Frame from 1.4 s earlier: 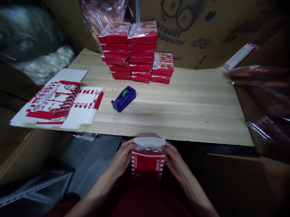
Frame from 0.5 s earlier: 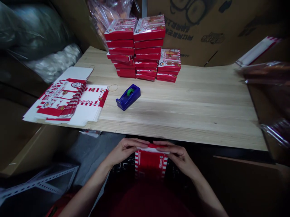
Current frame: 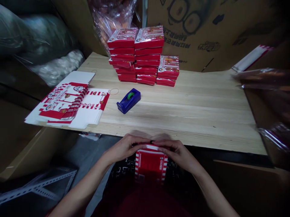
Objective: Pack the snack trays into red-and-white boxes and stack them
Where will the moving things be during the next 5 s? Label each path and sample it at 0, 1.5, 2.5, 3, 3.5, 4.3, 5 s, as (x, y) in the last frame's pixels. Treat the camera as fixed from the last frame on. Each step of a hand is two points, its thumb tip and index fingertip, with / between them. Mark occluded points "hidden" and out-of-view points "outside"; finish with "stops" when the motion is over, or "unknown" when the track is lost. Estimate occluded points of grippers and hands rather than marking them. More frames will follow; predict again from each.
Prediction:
left hand: (147, 147)/(154, 141) (149, 143)/(153, 146) (150, 145)/(154, 148) (143, 152)/(149, 143) (142, 152)/(149, 146) (139, 141)/(146, 137) (122, 101)/(122, 104)
right hand: (158, 148)/(153, 143) (156, 150)/(152, 138) (157, 147)/(152, 143) (166, 152)/(159, 148) (166, 154)/(159, 151) (156, 151)/(150, 148) (157, 151)/(152, 149)

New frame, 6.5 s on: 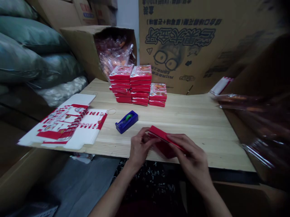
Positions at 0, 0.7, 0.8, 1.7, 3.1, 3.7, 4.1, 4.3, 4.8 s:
red-and-white snack box: (165, 142) (168, 89) (170, 82) (161, 87) stops
red-and-white snack box: (63, 122) (63, 122) (67, 121) (135, 145) (154, 170) (147, 180) (147, 169) (146, 175) (146, 182)
left hand: (161, 139)/(156, 130) (89, 117)/(79, 107) (87, 121)/(74, 114) (115, 144)/(119, 143) (146, 180)/(150, 175) (133, 161)/(132, 148) (136, 145)/(137, 144) (133, 151)/(135, 148) (135, 156)/(135, 161)
right hand: (176, 145)/(169, 137) (175, 100)/(171, 97) (174, 94)/(169, 93) (145, 148)/(142, 138) (153, 180)/(153, 169) (153, 174)/(152, 165) (153, 162)/(152, 152) (160, 160)/(161, 148) (157, 159)/(160, 163)

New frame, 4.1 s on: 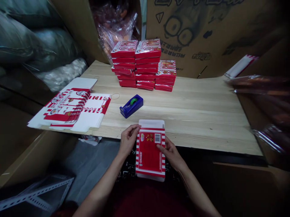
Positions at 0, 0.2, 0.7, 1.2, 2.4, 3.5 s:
red-and-white snack box: (151, 151) (152, 156) (151, 161) (152, 162) (154, 163) (153, 167)
left hand: (140, 129)/(141, 128) (137, 134)/(139, 131) (140, 139)/(140, 143) (143, 139)/(147, 133) (148, 141)/(154, 139) (124, 106)/(124, 106)
right hand: (158, 144)/(157, 135) (166, 142)/(167, 131) (163, 141)/(165, 145) (163, 140)/(158, 134) (160, 142)/(155, 138) (161, 152)/(157, 149)

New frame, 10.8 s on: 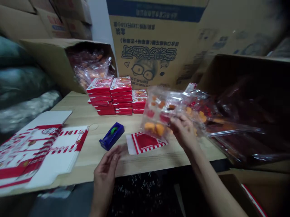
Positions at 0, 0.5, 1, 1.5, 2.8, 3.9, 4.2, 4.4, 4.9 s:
red-and-white snack box: (147, 142) (147, 142) (141, 149) (139, 163) (138, 165) (134, 196) (133, 198) (132, 202) (132, 199)
snack tray in clear wrap: (161, 113) (106, 175) (99, 158) (94, 187) (104, 166) (136, 181) (134, 187) (132, 188) (133, 182)
left hand: (112, 154)/(117, 146) (94, 187)/(94, 179) (94, 160)/(91, 156) (84, 189)/(85, 180) (99, 163)/(99, 155) (122, 184)/(127, 173) (121, 180)/(127, 172) (122, 183)/(127, 176) (118, 180)/(127, 176)
right hand: (169, 120)/(168, 118) (135, 173)/(126, 146) (145, 166)/(137, 138) (144, 177)/(132, 151) (140, 178)/(131, 151) (154, 178)/(150, 167) (145, 176)/(141, 165) (142, 179)/(139, 169) (142, 177)/(141, 166)

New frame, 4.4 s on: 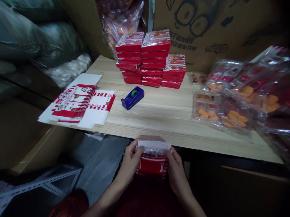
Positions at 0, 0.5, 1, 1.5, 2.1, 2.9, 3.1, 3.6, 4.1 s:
snack tray in clear wrap: (153, 152) (154, 148) (154, 147) hidden hidden hidden hidden (155, 144) hidden
left hand: (144, 145)/(149, 141) (142, 142)/(149, 141) (145, 144)/(147, 140) (141, 150)/(151, 150) (145, 150)/(153, 148) (150, 146)/(155, 141) (151, 145)/(156, 141) (151, 141)/(156, 139) (152, 147)/(156, 143)
right hand: (164, 148)/(161, 140) (164, 146)/(163, 137) (170, 145)/(163, 141) (166, 151)/(161, 151) (164, 152)/(157, 148) (161, 147)/(155, 142) (160, 148)/(155, 142) (160, 141)/(155, 136) (162, 148)/(155, 142)

